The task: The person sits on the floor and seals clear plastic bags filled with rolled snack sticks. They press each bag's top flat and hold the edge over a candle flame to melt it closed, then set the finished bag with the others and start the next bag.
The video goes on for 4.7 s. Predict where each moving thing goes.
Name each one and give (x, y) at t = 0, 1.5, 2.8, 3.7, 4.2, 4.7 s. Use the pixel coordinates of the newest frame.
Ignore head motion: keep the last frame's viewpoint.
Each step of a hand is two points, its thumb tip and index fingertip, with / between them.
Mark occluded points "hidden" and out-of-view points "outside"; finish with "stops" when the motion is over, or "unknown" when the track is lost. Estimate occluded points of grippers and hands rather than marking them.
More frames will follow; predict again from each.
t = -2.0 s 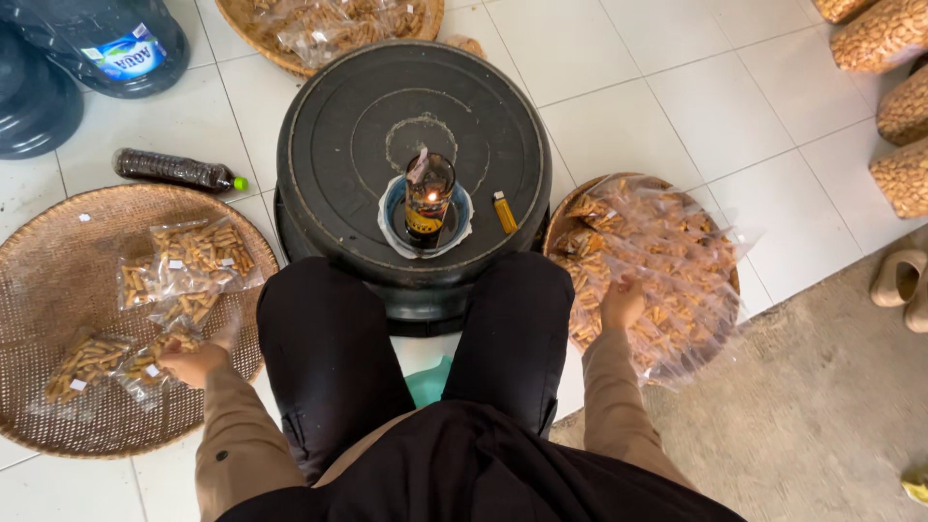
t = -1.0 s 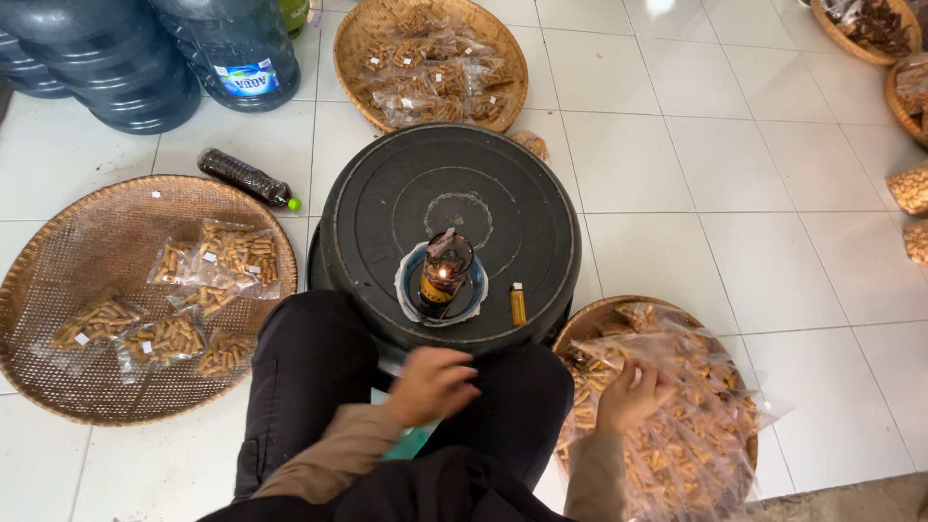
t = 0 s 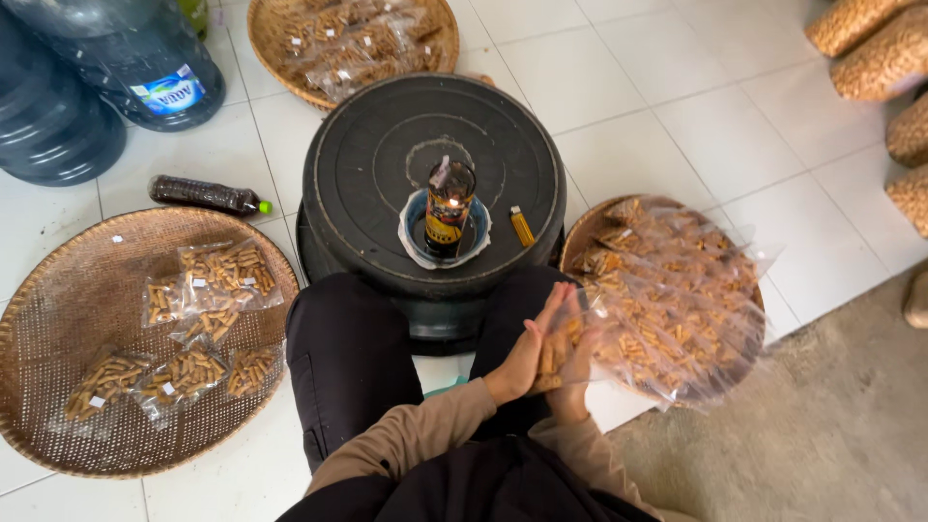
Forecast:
clear plastic bag of snack sticks: (560, 348) (563, 319) (553, 320) (556, 326) (564, 328) (559, 335)
left hand: (529, 327)/(562, 290) (591, 318)/(555, 263) (529, 280)/(538, 278) (548, 295)/(546, 288) (562, 308)/(561, 295) (559, 308)/(556, 307)
right hand: (603, 327)/(581, 292) (594, 306)/(589, 304) (600, 289)/(603, 290) (593, 303)/(593, 290) (594, 303)/(593, 298) (571, 313)/(573, 300)

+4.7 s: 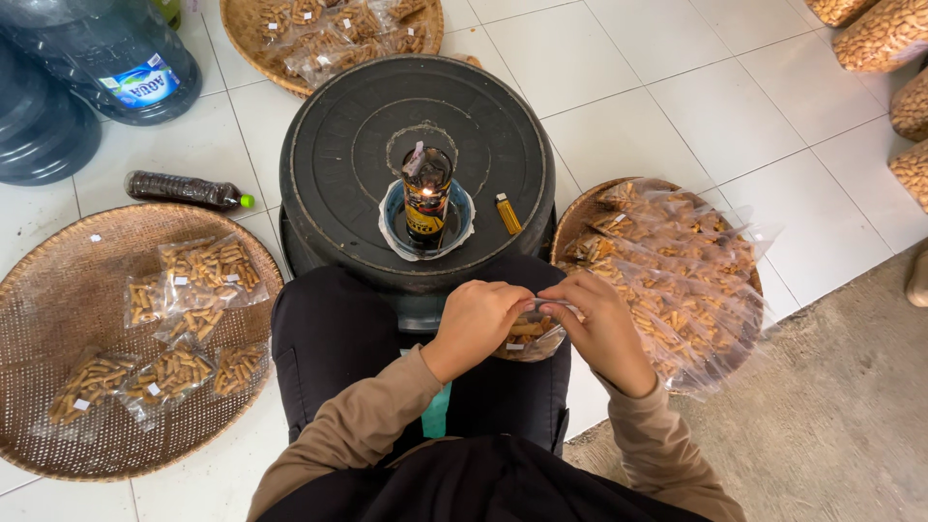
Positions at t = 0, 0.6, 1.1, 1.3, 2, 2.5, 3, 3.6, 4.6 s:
clear plastic bag of snack sticks: (531, 334) (519, 333) (521, 335) (524, 337) (500, 344) (459, 377) (423, 342) (410, 286) (405, 258)
left hand: (530, 304)/(528, 303) (524, 303)/(523, 299) (521, 306)/(518, 306) (519, 314)/(517, 315) (494, 375)/(488, 329) (448, 371)/(446, 374) (404, 305)/(412, 311) (385, 226)/(382, 234) (384, 197)/(386, 199)
right hand: (543, 309)/(545, 295) (534, 303)/(533, 299) (535, 304)/(534, 299) (537, 307)/(536, 303) (521, 343)/(522, 342) (477, 361)/(482, 357) (455, 281)/(443, 289) (421, 214)/(419, 220) (417, 193)/(417, 199)

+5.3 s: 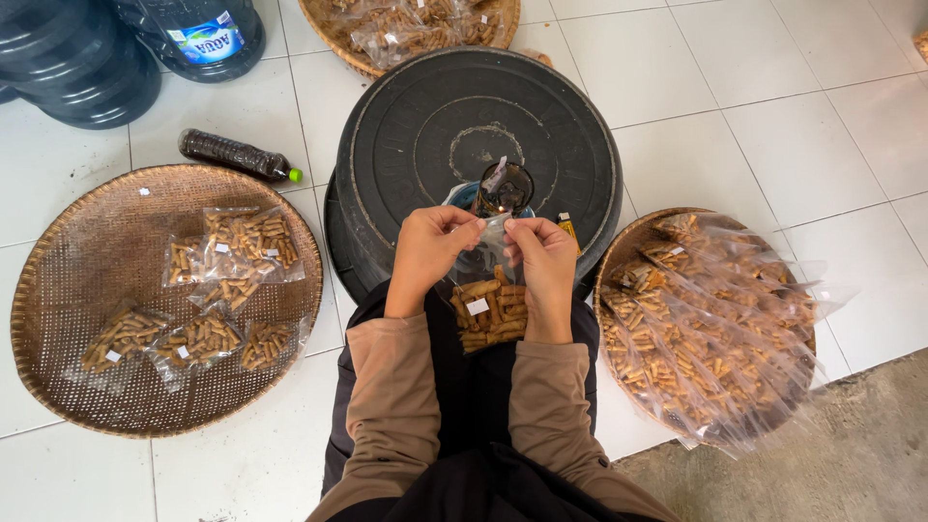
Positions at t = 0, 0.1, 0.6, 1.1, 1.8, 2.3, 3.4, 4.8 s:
left hand: (480, 222)/(480, 223) (481, 222)/(480, 223) (480, 221)/(472, 216) (475, 221)/(469, 217) (464, 226)/(456, 224) (463, 226)/(457, 224) (469, 221)/(464, 221) (470, 224)/(468, 225)
right hand: (512, 223)/(511, 227) (513, 222)/(511, 226) (518, 220)/(515, 227) (523, 219)/(520, 226) (517, 220)/(515, 226) (518, 221)/(516, 225) (529, 219)/(526, 224) (548, 218)/(546, 221)

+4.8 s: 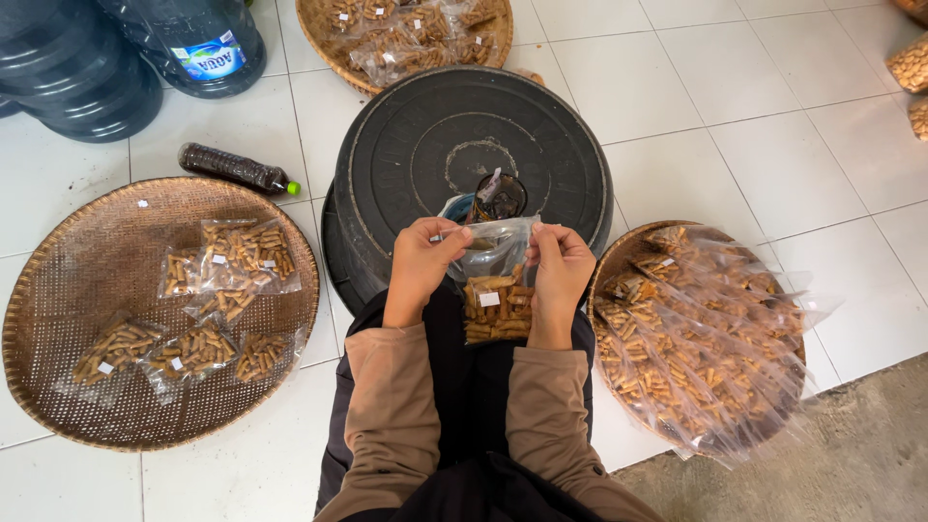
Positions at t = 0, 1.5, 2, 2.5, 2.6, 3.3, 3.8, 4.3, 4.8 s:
clear plastic bag of snack sticks: (497, 286) (512, 288) (514, 288) (520, 288) (522, 287) (536, 290) (540, 293) (540, 293) (532, 290)
left hand: (466, 230)/(464, 232) (476, 230)/(478, 235) (475, 230)/(481, 233) (485, 230)/(487, 235) (487, 230)/(490, 236) (502, 234)/(504, 235) (506, 234)/(509, 236) (505, 233)/(509, 235) (496, 232)/(499, 235)
right hand: (541, 225)/(539, 228) (563, 227)/(558, 232) (568, 228)/(563, 233) (575, 229)/(572, 236) (579, 230)/(574, 237) (594, 234)/(590, 241) (601, 240)/(597, 246) (601, 240)/(596, 247) (591, 236)/(587, 242)

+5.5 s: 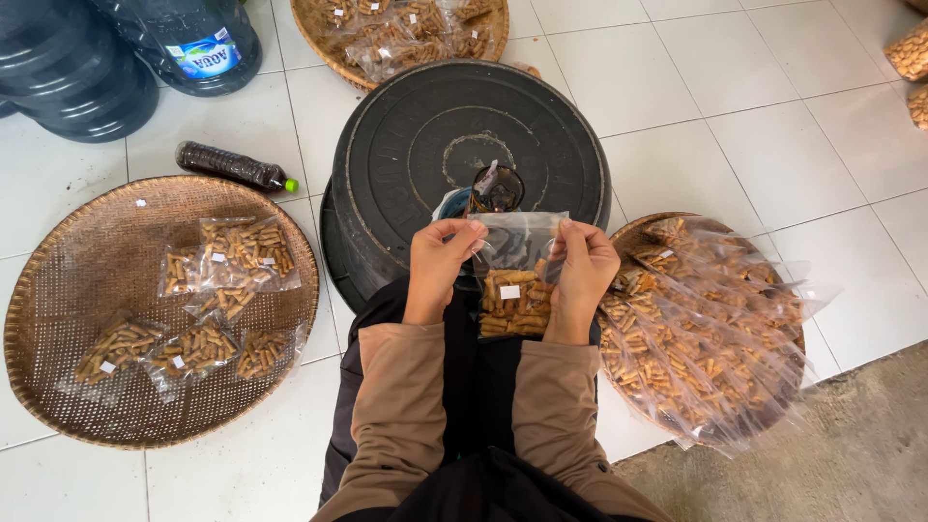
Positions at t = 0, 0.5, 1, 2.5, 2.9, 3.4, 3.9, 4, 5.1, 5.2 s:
clear plastic bag of snack sticks: (516, 280) (508, 279) (500, 280) (486, 287) (490, 284) (500, 280) (514, 282) stops
left hand: (475, 222)/(480, 227) (463, 224)/(468, 228) (451, 229)/(457, 234) (425, 240)/(429, 251) (436, 234)/(442, 242) (453, 228)/(459, 234) (470, 226)/(474, 234) (474, 225)/(478, 234) (479, 225)/(483, 233) (471, 226)/(475, 233)
right hand: (570, 221)/(566, 226) (559, 220)/(554, 224) (547, 219)/(544, 223) (518, 220)/(516, 227) (529, 219)/(526, 225) (548, 220)/(544, 224) (566, 222)/(560, 228) (570, 223)/(565, 229) (576, 223)/(572, 228) (569, 221)/(564, 227)

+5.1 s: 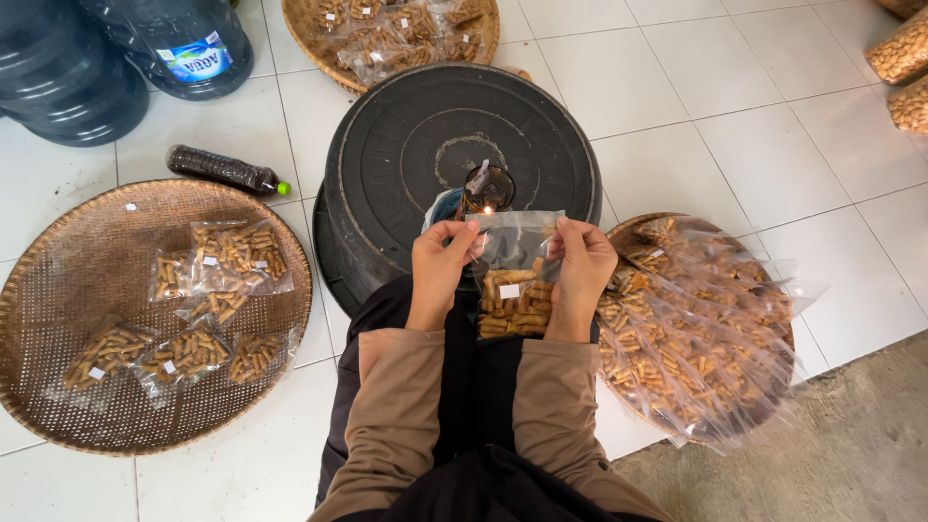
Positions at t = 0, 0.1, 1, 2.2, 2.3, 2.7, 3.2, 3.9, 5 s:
clear plastic bag of snack sticks: (515, 278) (510, 278) (472, 284) (473, 293) (476, 292) (462, 315) (469, 328) (461, 307) (463, 294)
left hand: (471, 222)/(474, 230) (463, 223)/(467, 231) (416, 234)/(423, 241) (445, 302)/(427, 293) (433, 297)/(424, 293) (398, 300)/(389, 300) (463, 289)/(455, 265) (433, 241)/(436, 238) (430, 229)/(434, 231)
right hand: (566, 219)/(563, 225) (559, 217)/(555, 223) (511, 218)/(508, 225) (419, 337)/(422, 278) (441, 339)/(440, 270) (553, 293)/(560, 245) (527, 279)/(503, 272) (498, 243)/(488, 246) (493, 223)/(486, 230)

